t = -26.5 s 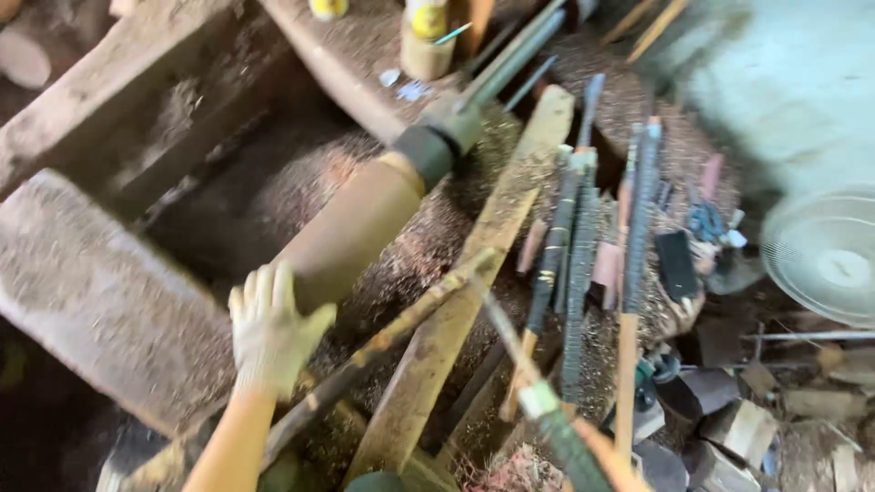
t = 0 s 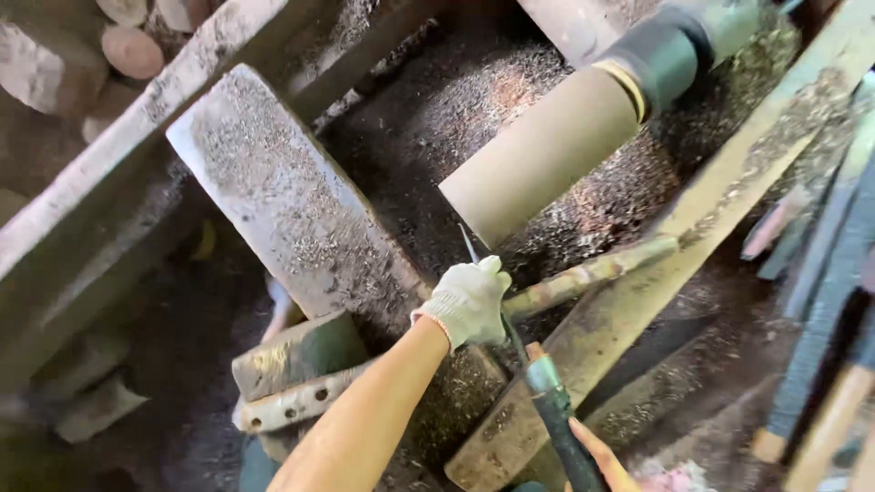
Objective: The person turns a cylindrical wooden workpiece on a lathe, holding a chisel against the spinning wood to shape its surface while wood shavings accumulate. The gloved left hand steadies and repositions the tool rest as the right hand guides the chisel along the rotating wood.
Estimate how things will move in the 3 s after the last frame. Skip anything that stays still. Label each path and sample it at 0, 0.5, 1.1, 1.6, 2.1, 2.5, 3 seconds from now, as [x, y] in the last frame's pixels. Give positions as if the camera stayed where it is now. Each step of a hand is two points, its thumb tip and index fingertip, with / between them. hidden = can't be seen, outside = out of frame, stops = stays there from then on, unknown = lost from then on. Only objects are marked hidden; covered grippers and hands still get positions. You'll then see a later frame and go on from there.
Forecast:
chisel with dark green wrapped handle: [544, 380] [553, 471] outside outside outside outside [304, 479]
long tool rest bar with holes: [472, 317] [475, 296] [483, 352] [377, 336] [397, 301] [375, 317] [376, 316]
wooden tool rest support block: [298, 372] [268, 286] [307, 294] [271, 178] [256, 140] [237, 142] [237, 142]
left hand: [499, 333]/[499, 295] [533, 290]/[553, 264] [415, 380]/[455, 338] [301, 304]/[347, 310] [495, 196]/[494, 279] [483, 206]/[487, 267] [360, 348]/[377, 309]

